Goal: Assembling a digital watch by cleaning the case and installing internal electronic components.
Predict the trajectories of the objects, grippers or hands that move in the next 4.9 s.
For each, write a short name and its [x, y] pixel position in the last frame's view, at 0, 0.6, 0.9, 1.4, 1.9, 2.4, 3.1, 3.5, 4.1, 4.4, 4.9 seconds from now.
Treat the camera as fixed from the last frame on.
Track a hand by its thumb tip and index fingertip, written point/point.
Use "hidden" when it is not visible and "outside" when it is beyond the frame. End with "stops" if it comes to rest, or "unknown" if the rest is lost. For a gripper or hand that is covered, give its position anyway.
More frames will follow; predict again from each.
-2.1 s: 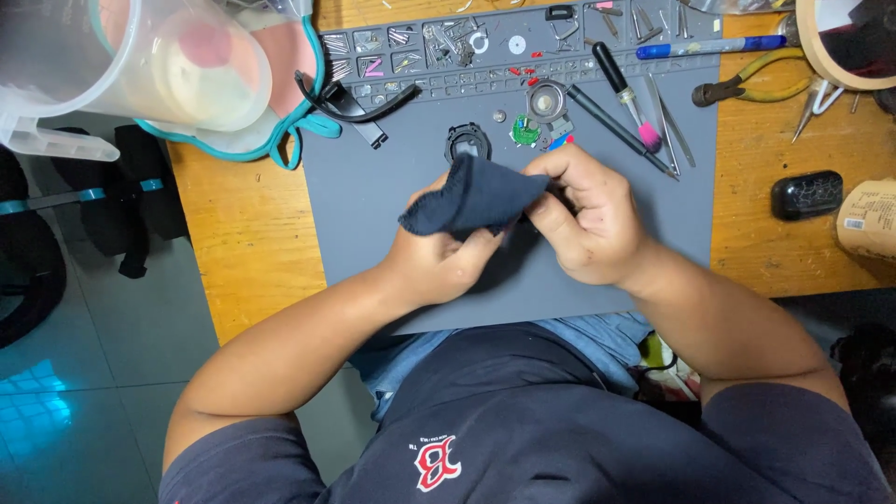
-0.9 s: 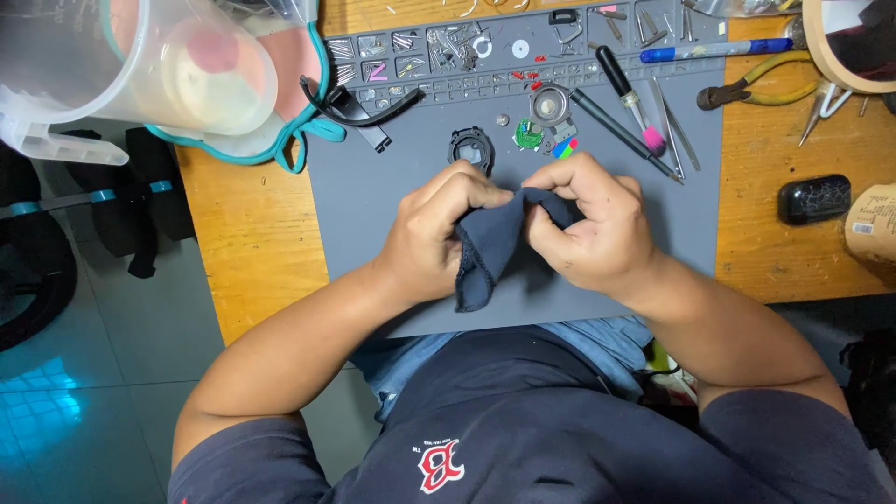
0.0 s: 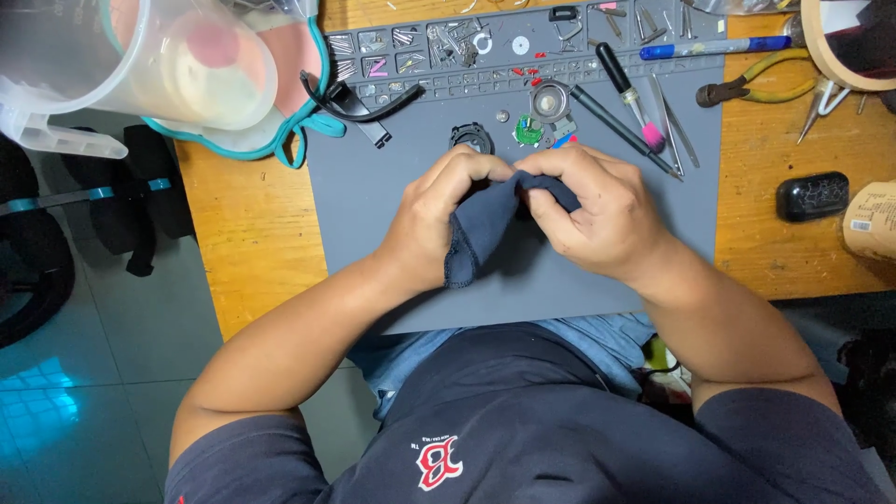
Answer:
dark navy cleaning cloth: [490, 218] [492, 193] [495, 198] [501, 186] [501, 187] [511, 163] [540, 161] [534, 169] [518, 241] [532, 256] [538, 249]
left hand: [507, 196]/[506, 178] [500, 205]/[505, 204] [504, 197]/[513, 184] [503, 196]/[509, 191] [503, 198]/[495, 203] [522, 225]/[485, 231] [512, 207]/[510, 205] [499, 195]/[503, 193] [502, 197]/[509, 194] [505, 209]/[509, 193] [504, 199]/[510, 194]
right hand: [536, 176]/[522, 168] [530, 185]/[531, 193] [540, 174]/[539, 182] [533, 173]/[517, 158] [532, 181]/[525, 180] [527, 199]/[526, 202] [526, 193]/[544, 189] [508, 207]/[529, 212] [510, 219]/[516, 221] [513, 209]/[517, 208] [520, 216]/[523, 209]

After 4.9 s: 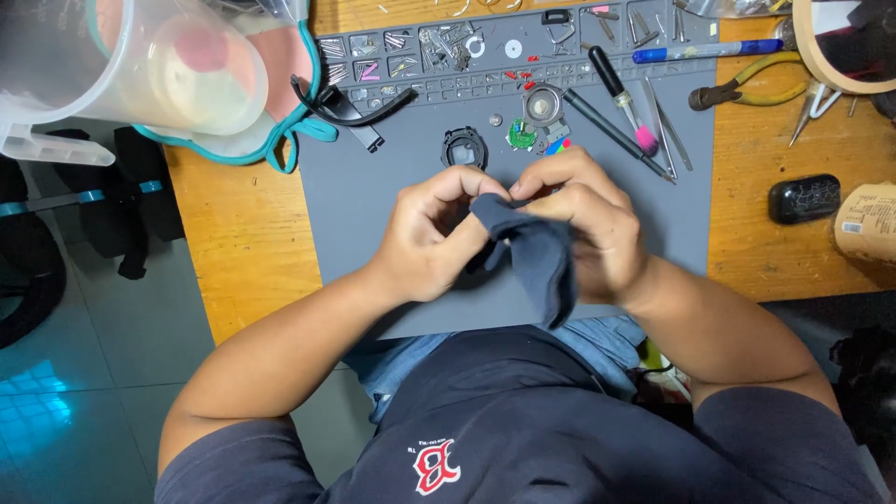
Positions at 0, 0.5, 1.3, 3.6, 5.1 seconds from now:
dark navy cleaning cloth: [532, 255] [536, 171] [525, 193] hidden [775, 196]
small white plastic watch frame: hidden hidden hidden [480, 159] [384, 58]
pink-bristled brush with black handle: [622, 98] [622, 98] [622, 98] [622, 98] [379, 56]
left hand: [498, 204]/[505, 199] [506, 206]/[501, 203] [504, 206]/[503, 215] [483, 181]/[490, 136] [386, 78]/[386, 46]
right hand: [514, 223]/[517, 216] [530, 196]/[554, 203] [545, 178]/[553, 197] [723, 121]/[750, 88] [459, 40]/[460, 28]

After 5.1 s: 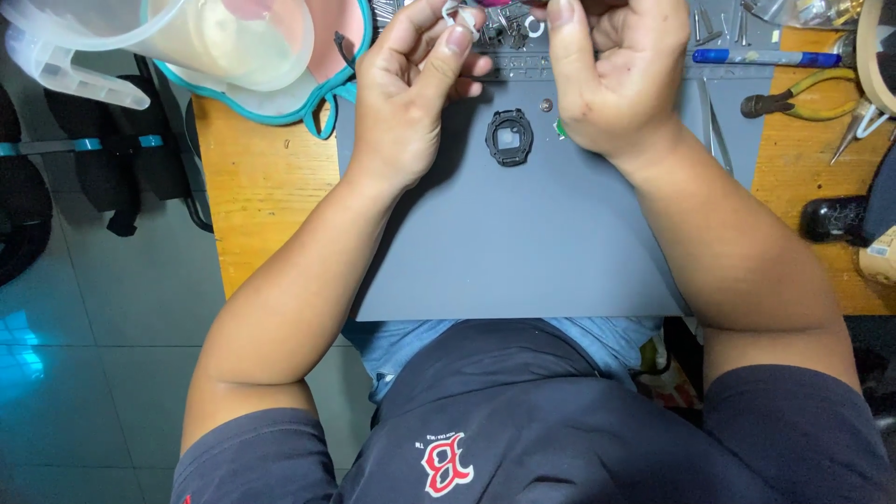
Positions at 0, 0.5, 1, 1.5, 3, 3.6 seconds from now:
small white plastic watch frame: [459, 17] [462, 18] [460, 25] [476, 51] stops
pink-bristled brush with black handle: [501, 3] [511, 6] [519, 9] [530, 44] [545, 50] [546, 57]
left hand: [460, 39]/[461, 4] [468, 43]/[465, 3] [475, 49]/outside [452, 33]/[484, 34] [479, 67]/[492, 15] [460, 63]/[492, 28]

